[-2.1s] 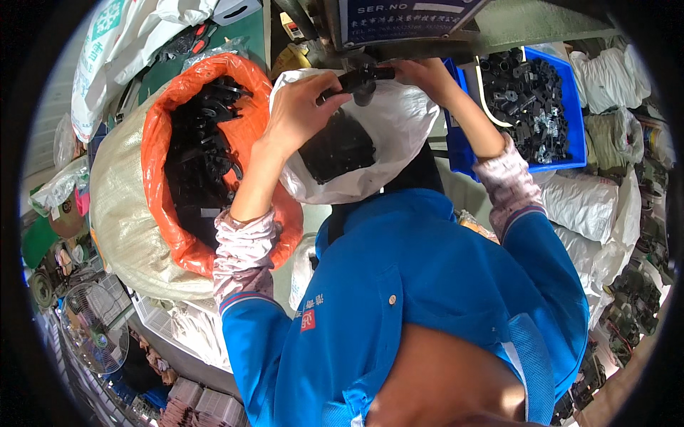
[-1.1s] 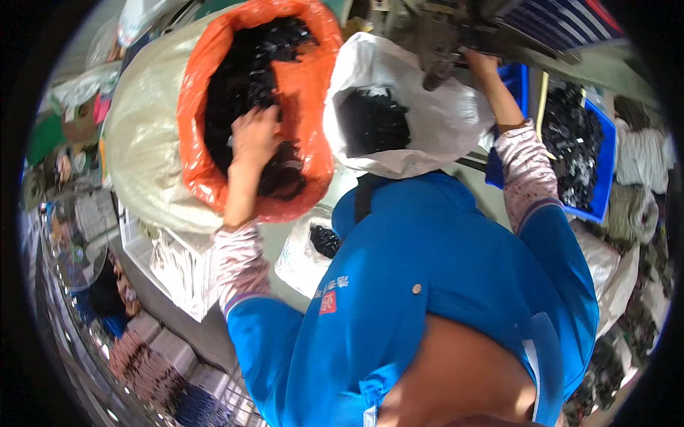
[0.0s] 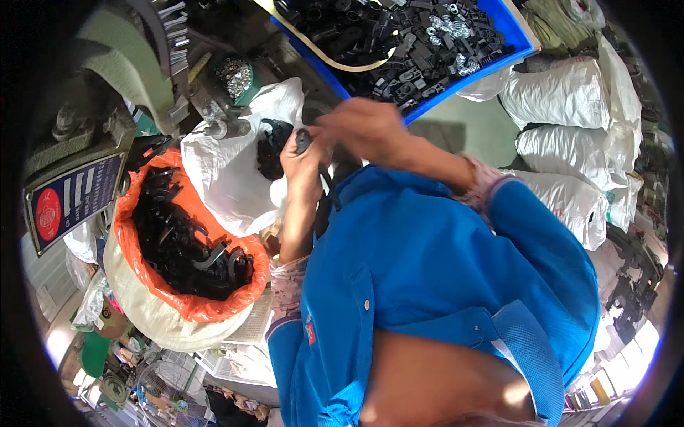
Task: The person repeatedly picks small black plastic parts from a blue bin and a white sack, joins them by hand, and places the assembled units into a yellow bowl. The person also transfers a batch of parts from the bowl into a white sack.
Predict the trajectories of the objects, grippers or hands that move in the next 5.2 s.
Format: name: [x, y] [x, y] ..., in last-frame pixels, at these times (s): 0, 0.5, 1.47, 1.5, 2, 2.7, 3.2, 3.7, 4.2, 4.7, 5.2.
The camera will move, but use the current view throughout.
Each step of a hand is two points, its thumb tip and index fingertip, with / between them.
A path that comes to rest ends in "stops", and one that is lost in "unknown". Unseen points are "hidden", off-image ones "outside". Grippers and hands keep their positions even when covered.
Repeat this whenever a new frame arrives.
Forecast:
curved black plastic lever: [318, 169] [371, 137] [409, 119] [409, 120] [406, 106] [405, 97] [332, 122] [280, 175] [296, 186] [312, 187] [320, 181]
small metal coil spring: hidden hidden [449, 69] [447, 65] [438, 59] [430, 77] [339, 91] [283, 148] [260, 176] [296, 147] hidden
left hand: [324, 136]/[322, 133] [385, 101]/[384, 95] [423, 93]/[417, 80] [424, 92]/[418, 79] [426, 84]/[421, 68] [429, 89]/[423, 73] [349, 101]/[333, 90] [283, 154]/[280, 153] [265, 160]/[276, 154] [307, 171]/[297, 152] [317, 165]/[311, 145]
right hand: [333, 133]/[323, 121] [405, 113]/[395, 101] [449, 67]/[454, 59] [446, 67]/[450, 58] [449, 58]/[444, 57] [442, 74]/[437, 71] [362, 84]/[347, 61] [311, 130]/[299, 128] [307, 119]/[295, 119] [305, 107]/[297, 107] [309, 119]/[304, 120]

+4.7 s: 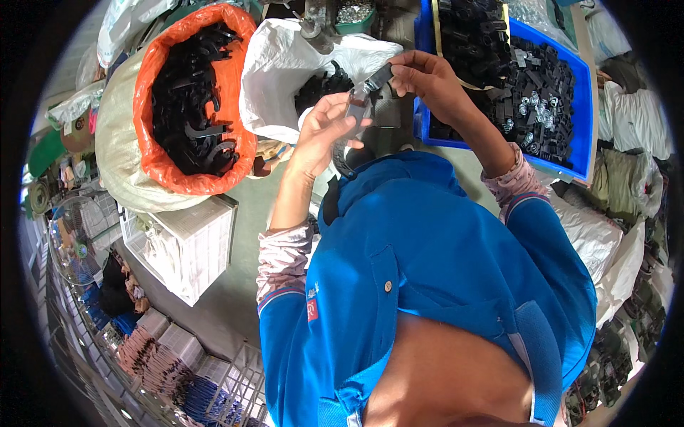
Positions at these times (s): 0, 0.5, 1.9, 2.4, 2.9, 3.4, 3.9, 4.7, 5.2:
curved black plastic lever: [346, 133] [357, 134] [352, 71] [313, 73] [303, 63] [290, 47] [293, 38] [304, 34] [333, 28]
black plastic socket piece: hidden hidden [481, 31] [361, 47] [347, 43] [337, 31] [329, 30] [345, 25] [367, 14]
left hand: [354, 118]/[358, 98] [367, 120]/[373, 103] [366, 76]/[351, 81] [326, 81]/[313, 80] [304, 75]/[305, 47] [292, 59]/[292, 40] [289, 52]/[274, 49] [291, 42]/[287, 31] [299, 42]/[293, 29]
right hand: [396, 71]/[388, 66] [391, 82]/[385, 80] [490, 36]/[486, 19] [370, 55]/[368, 37] [338, 52]/[332, 40] [325, 40]/[321, 24] [323, 36]/[316, 20] [361, 22]/[359, 14] [376, 19]/[378, 4]

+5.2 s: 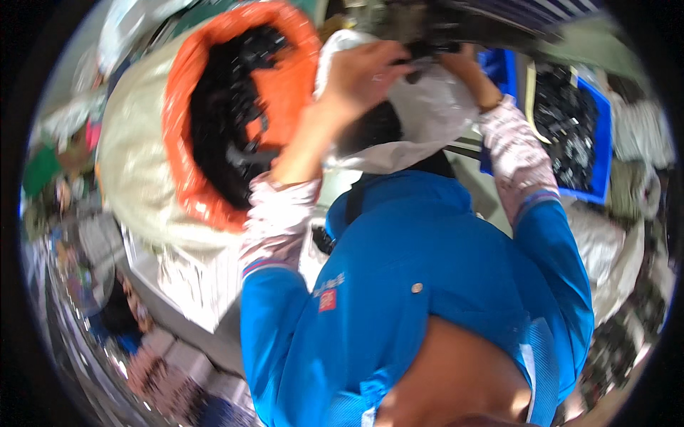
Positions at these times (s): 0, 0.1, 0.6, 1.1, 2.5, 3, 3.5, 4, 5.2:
curved black plastic lever: [408, 56] [411, 70] hidden hidden hidden hidden hidden hidden hidden
black plastic socket piece: [446, 47] [444, 65] [431, 43] hidden hidden hidden hidden hidden hidden
curved black plastic lever: hidden hidden hidden [353, 111] [508, 176] [514, 157] [505, 170] [435, 148] [449, 175]
small metal coil spring: hidden hidden hidden hidden [551, 158] [546, 170] [524, 166] [454, 134] hidden
small black plastic clip: hidden hidden hidden hidden hidden hidden hidden [467, 132] [485, 112]
left hand: [403, 74]/[398, 57] [392, 90]/[389, 74] [266, 161]/[265, 145] [346, 106]/[346, 90] [522, 162]/[520, 159] [525, 171]/[526, 157] [514, 181]/[519, 159] [461, 143]/[451, 136] [457, 149]/[455, 128]
right hand: [435, 46]/[435, 29] [432, 46]/[431, 32] [435, 41]/[436, 38] [410, 41]/[404, 41] [549, 166]/[548, 160] [553, 174]/[550, 171] [530, 161]/[531, 161] [482, 145]/[469, 130] [505, 109]/[491, 102]

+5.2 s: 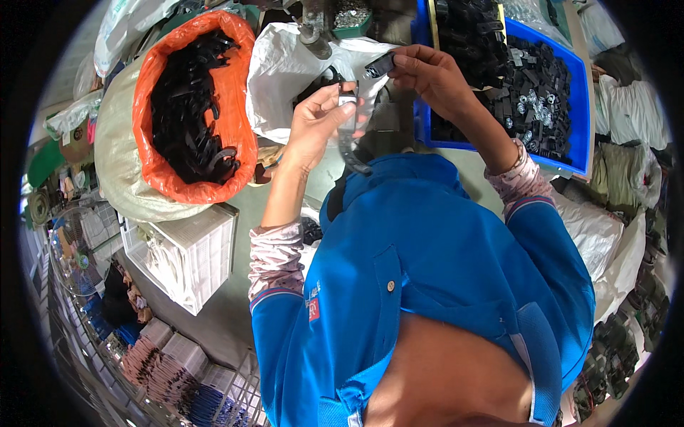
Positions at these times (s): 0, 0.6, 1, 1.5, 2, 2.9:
curved black plastic lever: [346, 133] [360, 127] [367, 124] [383, 105] [357, 75] [304, 62]
small black plastic clip: [381, 65] [383, 85] [384, 94] hidden hidden hidden
black plastic socket piece: hidden hidden hidden hidden outside [344, 46]
left hand: [348, 106]/[352, 88] [376, 112]/[377, 99] [381, 115]/[381, 100] [396, 106]/[381, 101] [367, 88]/[350, 86] [305, 75]/[305, 45]
right hand: [401, 58]/[390, 55] [392, 80]/[388, 74] [393, 91]/[390, 90] [414, 86]/[412, 84] outside [344, 54]/[329, 37]

